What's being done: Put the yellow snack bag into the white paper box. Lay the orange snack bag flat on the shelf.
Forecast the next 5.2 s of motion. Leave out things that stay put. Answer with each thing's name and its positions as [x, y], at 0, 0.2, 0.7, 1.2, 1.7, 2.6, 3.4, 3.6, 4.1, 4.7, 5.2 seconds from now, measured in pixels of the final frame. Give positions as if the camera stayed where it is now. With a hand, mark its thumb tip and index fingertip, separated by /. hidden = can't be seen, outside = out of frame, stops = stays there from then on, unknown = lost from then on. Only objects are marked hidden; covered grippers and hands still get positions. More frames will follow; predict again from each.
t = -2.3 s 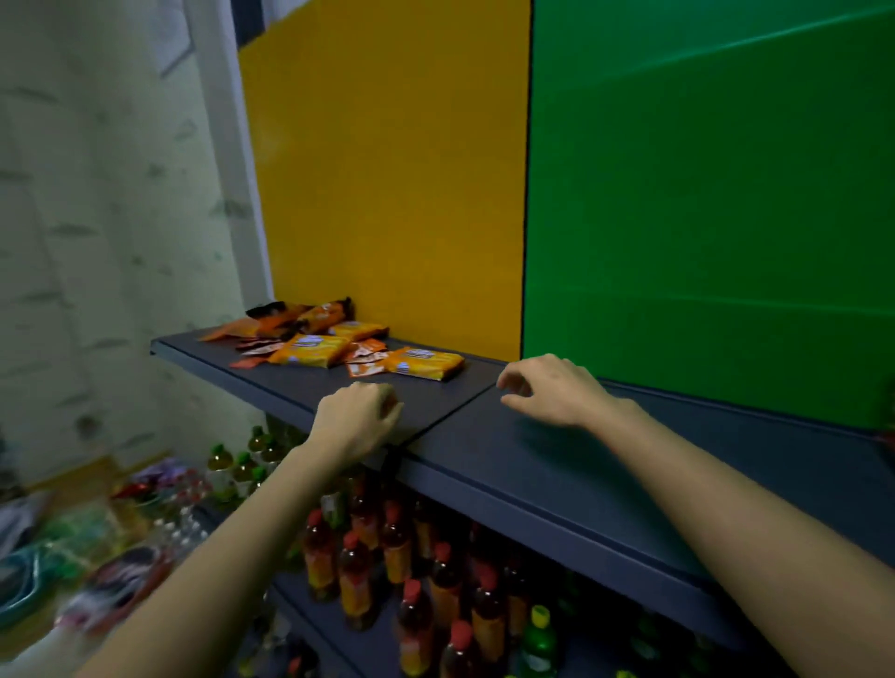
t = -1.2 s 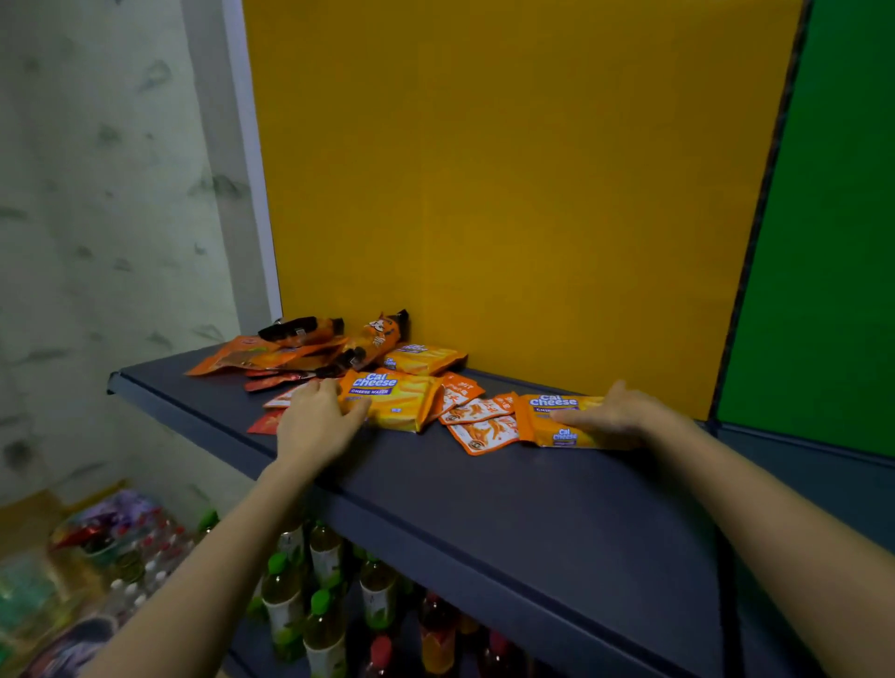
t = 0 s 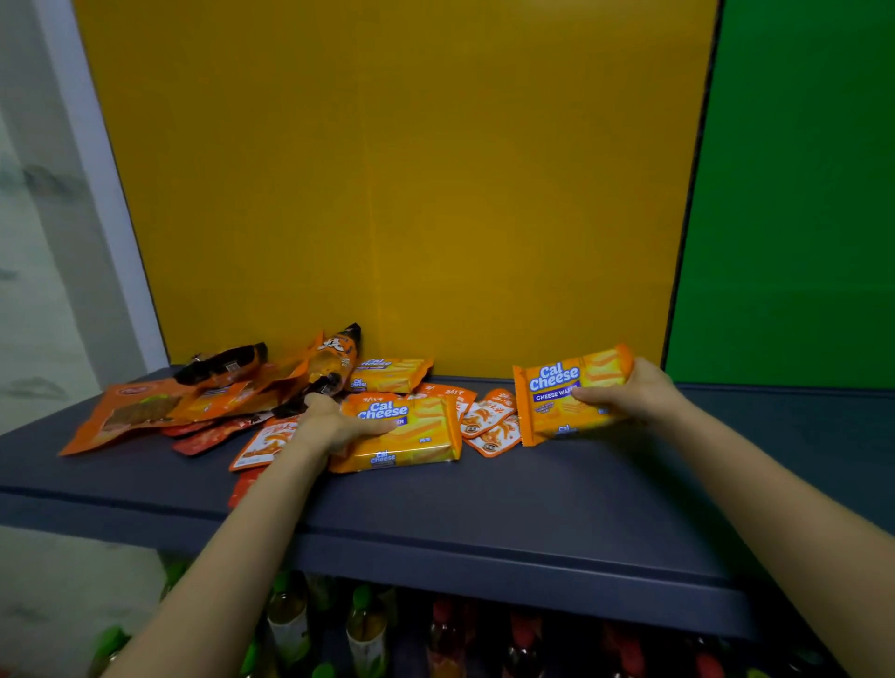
yellow Cal Cheese wafer pack: [573, 394] [574, 396] [589, 401] [773, 409] outside outside outside outside outside outside outside
yellow Cal Cheese wafer pack: [397, 431] [406, 435] [441, 438] [560, 397] outside outside outside outside outside hidden hidden
left hand: [393, 419]/[319, 400] [404, 416]/[319, 391] [423, 419]/[348, 394] [531, 370]/[522, 379] outside outside outside outside outside outside outside
right hand: [568, 393]/[605, 374] [571, 394]/[615, 375] [582, 398]/[628, 380] [781, 402]/[792, 396] outside outside outside outside outside outside outside

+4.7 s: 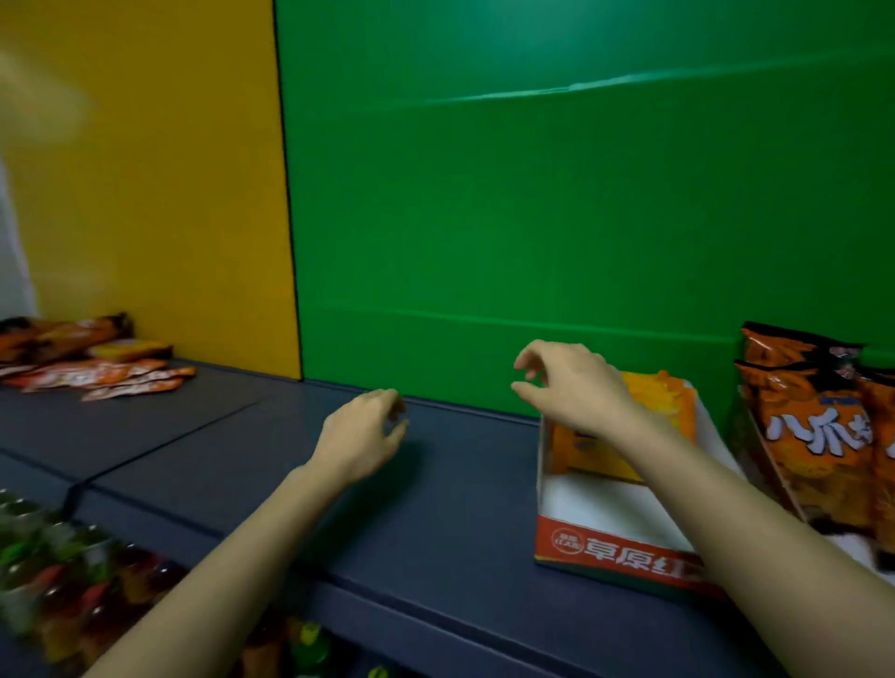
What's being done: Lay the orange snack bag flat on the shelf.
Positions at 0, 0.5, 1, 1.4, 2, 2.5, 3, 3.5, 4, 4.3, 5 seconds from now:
orange and black octopus snack bag: [14, 327] [14, 327] [14, 327] [14, 327] [14, 327] [14, 327] [3, 327] outside [57, 303] [79, 343] [381, 445]
orange and black octopus snack bag: [81, 335] [81, 335] [81, 335] [81, 335] [81, 335] [87, 343] [78, 341] [78, 323] [120, 330] [132, 393] outside
left hand: [409, 409]/[404, 398] [59, 451]/[54, 446] outside outside outside outside [11, 314]/[33, 330] outside/[36, 287] [75, 301]/[106, 303] [105, 340]/[129, 337] [367, 446]/[449, 417]
right hand: [511, 378]/[513, 360] [178, 417]/[190, 410] [10, 415]/[28, 411] [18, 373]/[28, 371] [39, 321]/[93, 316] [69, 325]/[125, 316] [54, 323]/[107, 331] [66, 314]/[109, 311] [107, 325]/[163, 326] [116, 384]/[187, 393] [334, 596]/outside

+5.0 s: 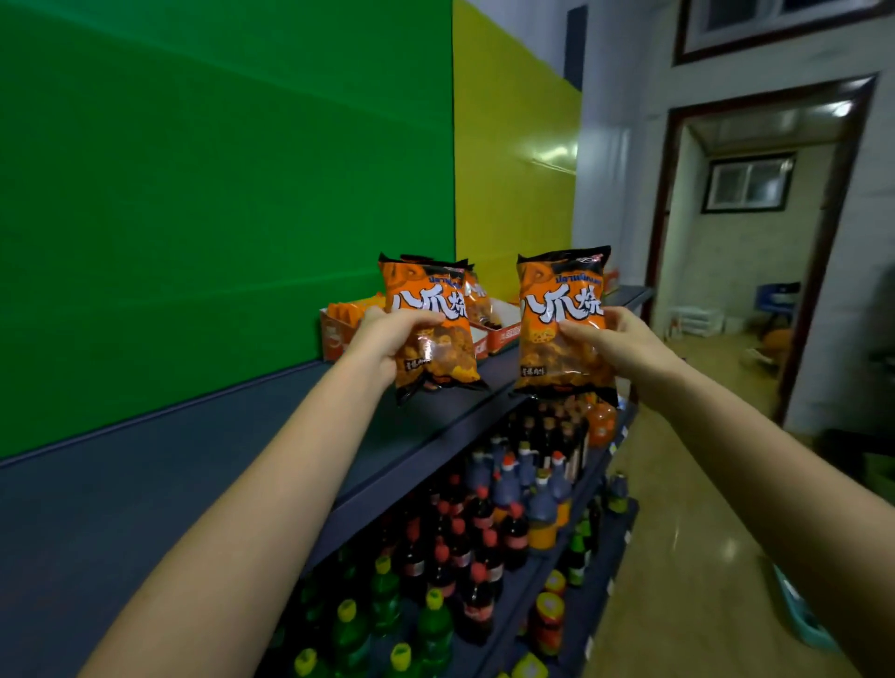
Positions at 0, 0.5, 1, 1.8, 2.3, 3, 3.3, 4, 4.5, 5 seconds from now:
orange and black octopus snack bag: [431, 326] [488, 282] [484, 272] [475, 301] [478, 300] [462, 287] stops
orange and black octopus snack bag: [564, 323] [582, 280] [543, 252] [505, 288] [508, 290] hidden hidden hidden hidden hidden
left hand: [452, 315]/[417, 311] [501, 276]/[476, 273] [493, 269]/[462, 266] [479, 308]/[442, 290] [472, 303]/[446, 291] [305, 384]/[276, 388] outside unknown
right hand: [545, 317]/[572, 312] [578, 276]/[594, 273] [546, 252]/[553, 244] [516, 289]/[507, 271] [504, 281]/[501, 254] [383, 354]/[358, 347] [200, 467]/[155, 461] unknown

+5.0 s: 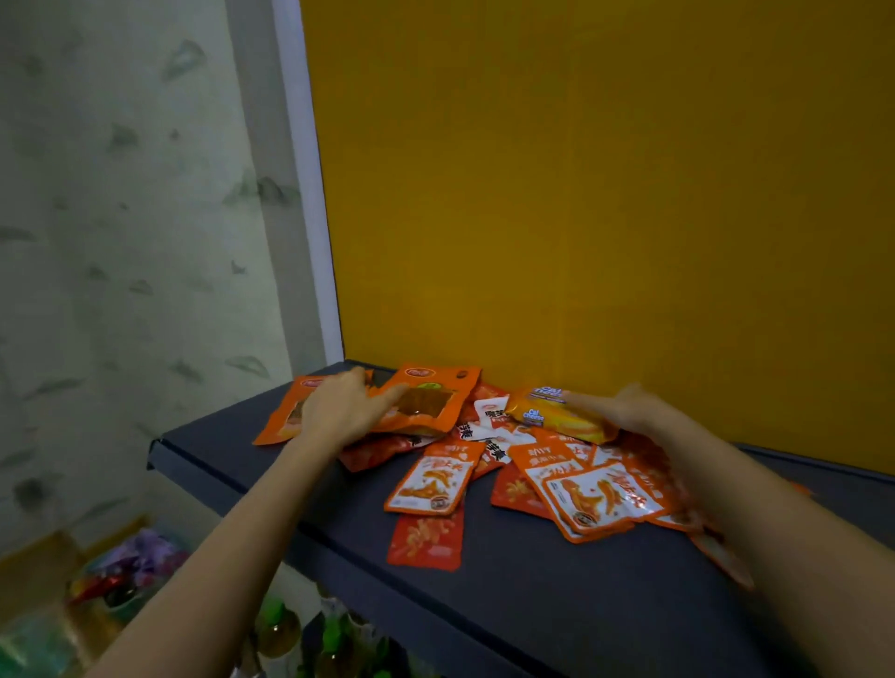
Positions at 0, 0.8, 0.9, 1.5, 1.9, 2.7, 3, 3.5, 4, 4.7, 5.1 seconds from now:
yellow Cal Cheese wafer pack: [562, 412] [559, 388] [561, 385] outside hidden hidden hidden hidden hidden hidden hidden
flat orange spicy-strip packet: [424, 398] [421, 399] [427, 403] [626, 359] outside hidden hidden hidden hidden hidden hidden
left hand: [405, 379]/[369, 389] [419, 397]/[392, 382] [420, 396]/[402, 389] [602, 348]/[602, 347] outside unknown
right hand: [558, 395]/[620, 402] [547, 388]/[574, 381] [551, 382]/[581, 379] outside unknown

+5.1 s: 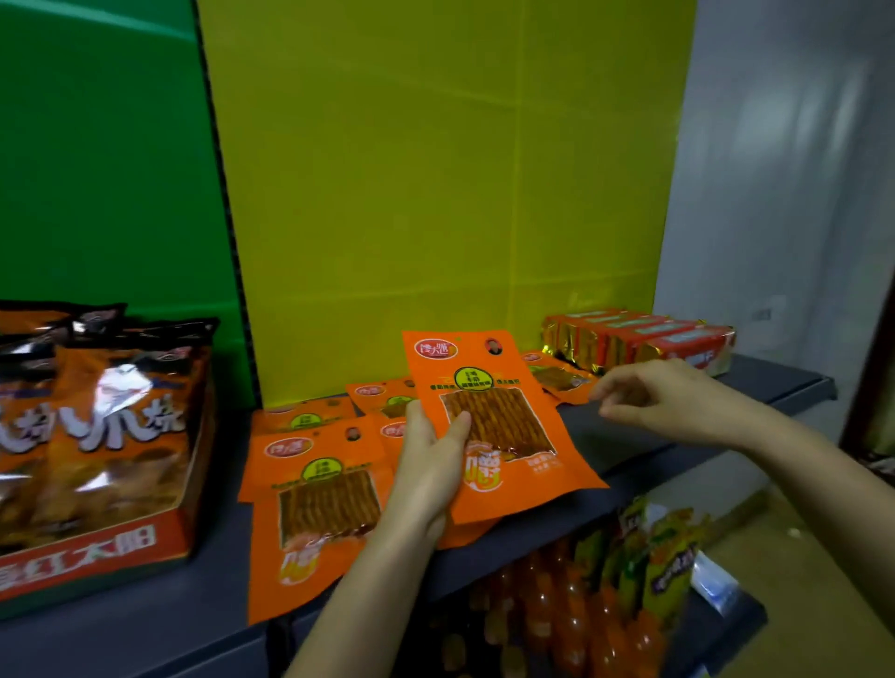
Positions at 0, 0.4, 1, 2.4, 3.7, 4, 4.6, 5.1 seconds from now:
flat orange spicy-strip packet: [496, 422] [549, 412] [586, 420] hidden hidden hidden hidden hidden
left hand: [463, 412]/[453, 389] [528, 404]/[498, 386] [519, 403]/[504, 376] unknown
right hand: [596, 410]/[583, 400] [609, 382]/[595, 378] [582, 392]/[567, 387] unknown

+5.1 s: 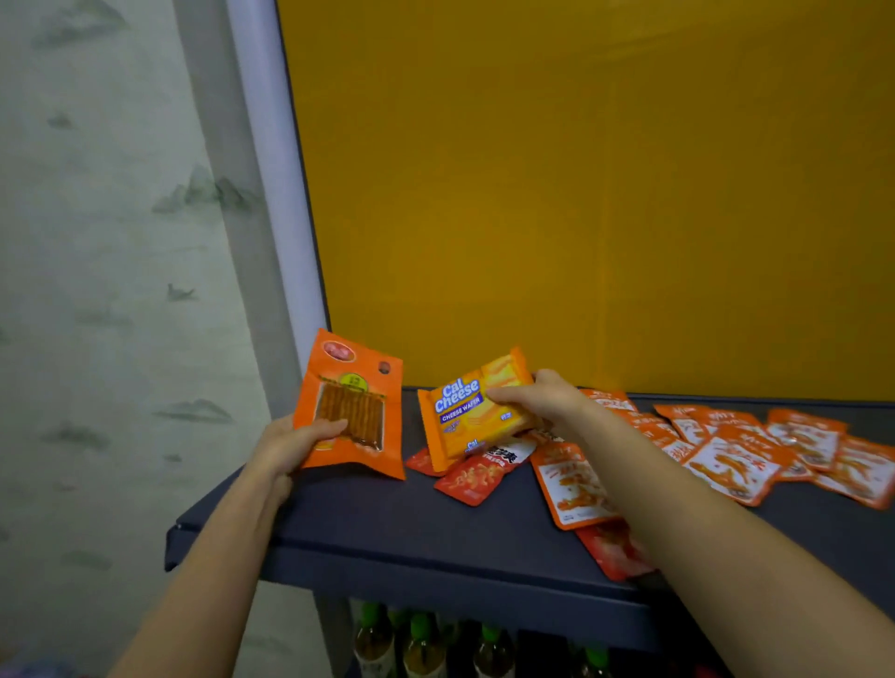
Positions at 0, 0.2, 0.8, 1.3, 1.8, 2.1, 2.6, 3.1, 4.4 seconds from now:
yellow Cal Cheese wafer pack: [477, 407] [526, 380] outside hidden hidden hidden outside outside hidden
flat orange spicy-strip packet: [351, 407] [361, 373] outside outside outside outside outside outside hidden
left hand: [347, 429]/[342, 418] [355, 391]/[354, 375] outside outside outside outside outside unknown
right hand: [484, 392]/[500, 390] [539, 364]/[542, 368] outside unknown

